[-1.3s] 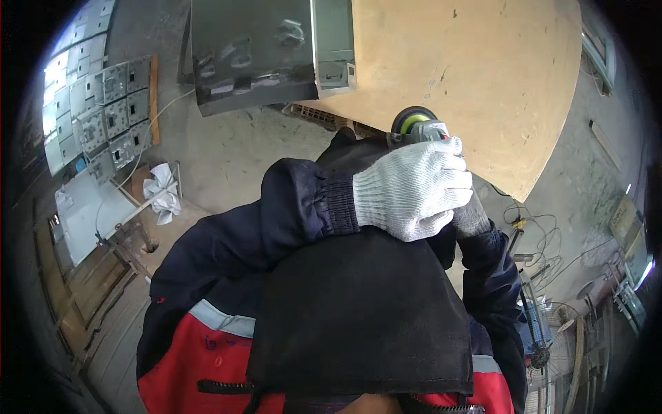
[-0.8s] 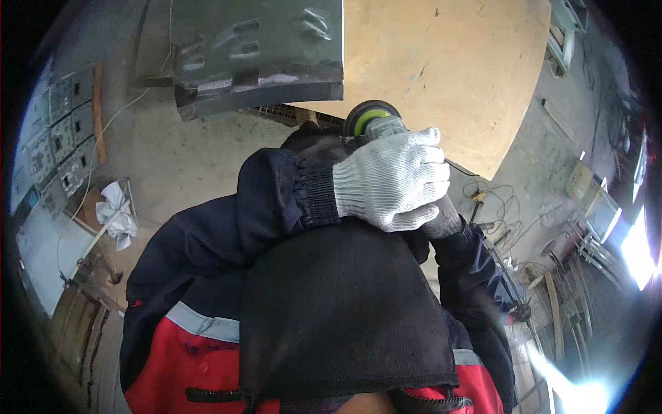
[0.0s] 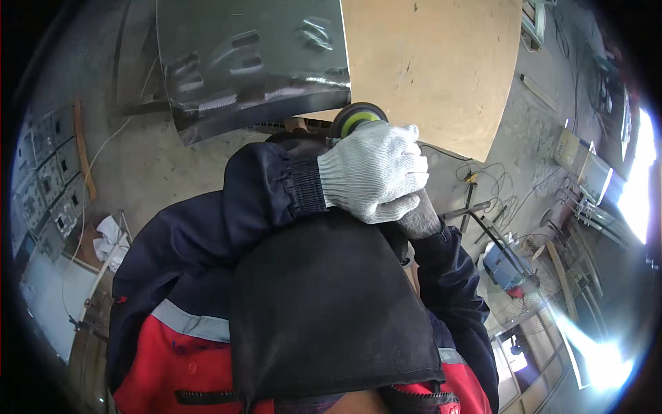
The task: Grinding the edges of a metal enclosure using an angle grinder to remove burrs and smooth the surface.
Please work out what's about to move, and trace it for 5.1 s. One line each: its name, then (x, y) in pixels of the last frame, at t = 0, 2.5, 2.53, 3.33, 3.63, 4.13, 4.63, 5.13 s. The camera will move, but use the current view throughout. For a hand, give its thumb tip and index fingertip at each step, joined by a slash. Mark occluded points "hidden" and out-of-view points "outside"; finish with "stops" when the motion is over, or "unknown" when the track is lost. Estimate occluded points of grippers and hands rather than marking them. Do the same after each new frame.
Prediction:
angle grinder: (364, 119) (358, 84) (358, 85) (354, 85) (345, 81) (290, 82) (259, 90) (274, 86)
left hand: (406, 197)/(423, 179) (426, 158)/(430, 142) (428, 156)/(433, 137) (413, 143)/(420, 135) (396, 133)/(414, 120) (339, 125)/(343, 102) (308, 121)/(311, 104) (304, 125)/(307, 110)
right hand: (370, 193)/(365, 167) (395, 169)/(387, 146) (396, 168)/(387, 145) (394, 161)/(391, 130) (389, 152)/(380, 130) (354, 149)/(347, 130) (326, 148)/(319, 125) (341, 142)/(332, 111)

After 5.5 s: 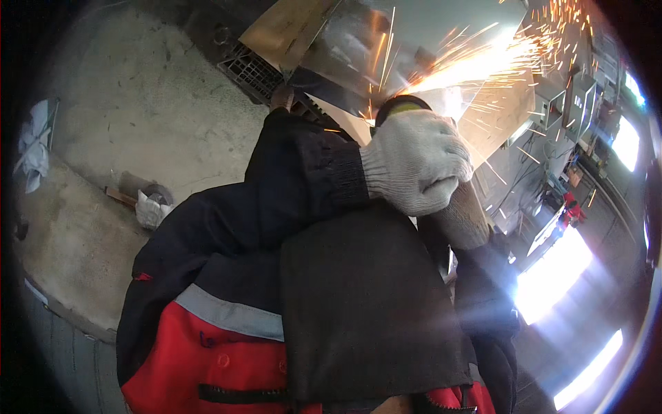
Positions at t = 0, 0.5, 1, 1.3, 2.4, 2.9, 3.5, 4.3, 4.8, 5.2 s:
angle grinder: (403, 108) (419, 118) (343, 55) (365, 82) (333, 65) (412, 142) (470, 210) (447, 205) (448, 201) (428, 188)
gray metal enclosure: (409, 50) (409, 50) (409, 50) (409, 50) (409, 50) (409, 50) (409, 50) (375, 22) (371, 42) (342, 44)
left hand: (447, 177)/(460, 175) (456, 188)/(471, 183) (415, 130)/(431, 116) (427, 155)/(440, 142) (406, 140)/(415, 132) (446, 213)/(459, 207) (406, 215)/(397, 205) (349, 109)/(344, 100) (342, 134)/(341, 120) (387, 235)/(386, 211)
right hand: (411, 179)/(409, 154) (434, 180)/(433, 157) (373, 147)/(366, 130) (391, 167)/(382, 145) (375, 158)/(369, 124) (432, 190)/(431, 169) (467, 214)/(457, 205) (447, 211)/(438, 200) (444, 212)/(438, 196) (423, 210)/(414, 180)

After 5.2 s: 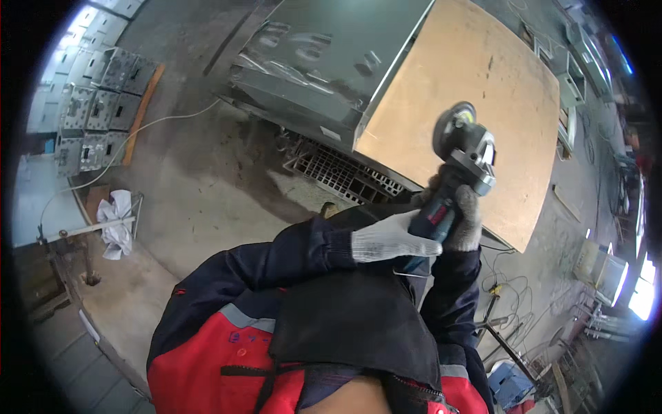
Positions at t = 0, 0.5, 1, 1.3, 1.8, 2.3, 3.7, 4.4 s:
angle grinder: (462, 166) (437, 152) (403, 128) (400, 135) (395, 168) (390, 156) (382, 171) (380, 147)
left hand: (439, 251)/(437, 230) (426, 175)/(414, 169) (425, 148)/(416, 153) (418, 161)/(408, 162) (416, 196)/(409, 195) (402, 183)/(399, 175) (396, 199)/(391, 187) (402, 180)/(380, 169)
right hand: (466, 191)/(446, 169) (424, 189)/(422, 173) (402, 180)/(404, 162) (396, 191)/(400, 169) (387, 224)/(394, 190) (373, 209)/(386, 181) (368, 219)/(380, 189) (368, 204)/(376, 171)

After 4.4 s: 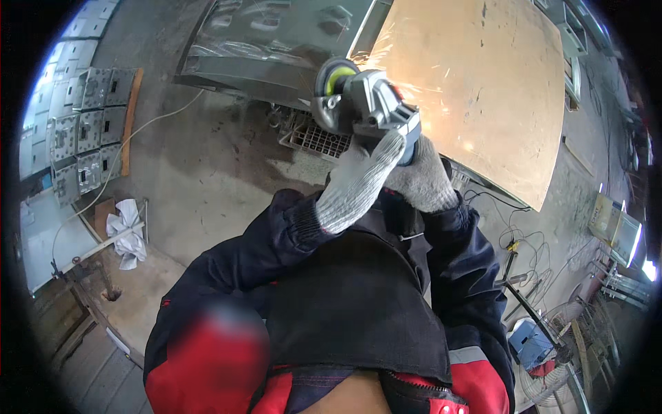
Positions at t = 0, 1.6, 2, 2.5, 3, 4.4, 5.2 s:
angle grinder: (372, 106) (362, 157) (394, 156) (440, 182) (463, 201) (426, 136) (428, 136)
gray metal enclosure: (279, 43) (279, 43) (279, 43) (279, 39) (351, 47) (387, 24) (388, 21)
left hand: (403, 141)/(377, 131) (368, 184)/(361, 183) (334, 176)/(340, 168) (225, 73)/(223, 57) (292, 137)/(283, 100) (446, 110)/(467, 68) (443, 111)/(469, 73)
right hand: (367, 173)/(372, 134) (345, 203)/(361, 169) (369, 194)/(377, 174) (421, 204)/(424, 190) (448, 217)/(446, 201) (397, 152)/(409, 138) (401, 156)/(415, 140)

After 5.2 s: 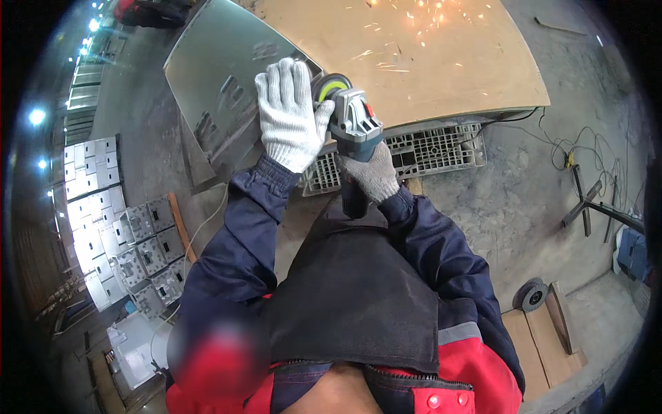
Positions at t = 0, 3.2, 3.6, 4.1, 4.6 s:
angle grinder: (353, 124) (356, 140) (344, 136) (340, 134) (340, 132)
gray metal enclosure: (230, 88) (237, 97) (248, 96) (249, 96) (255, 90)
left hand: (325, 100)/(299, 61) (334, 118)/(290, 66) (331, 116)/(284, 66) (329, 111)/(287, 67) (325, 112)/(286, 70)
right hand: (337, 158)/(348, 136) (335, 169)/(344, 157) (324, 167)/(333, 156) (320, 163)/(328, 150) (319, 164)/(332, 141)

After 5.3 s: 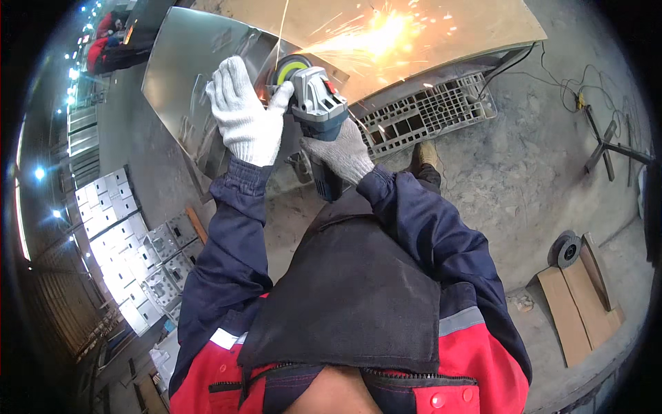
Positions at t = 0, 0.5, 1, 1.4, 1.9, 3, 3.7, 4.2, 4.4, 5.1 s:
angle grinder: (316, 101) (319, 108) (319, 111) (319, 112) (318, 111) (341, 113) (353, 114) (353, 110) (349, 112) (341, 116)
gray metal enclosure: (217, 85) (220, 81) (239, 73) (240, 73) (245, 71) (212, 102) stops
left hand: (290, 88)/(234, 59) (292, 92)/(236, 60) (291, 95)/(246, 66) (290, 96)/(253, 66) (287, 95)/(248, 69) (339, 205)/(325, 175) (365, 192)/(356, 175) (357, 195)/(352, 162) (351, 198)/(348, 162) (354, 197)/(342, 169)
right hand: (304, 142)/(312, 117) (307, 146)/(314, 126) (304, 149)/(313, 127) (306, 150)/(311, 127) (308, 151)/(316, 119) (328, 149)/(337, 133) (338, 150)/(340, 137) (337, 147)/(338, 122) (332, 151)/(335, 121) (334, 146)/(330, 125)

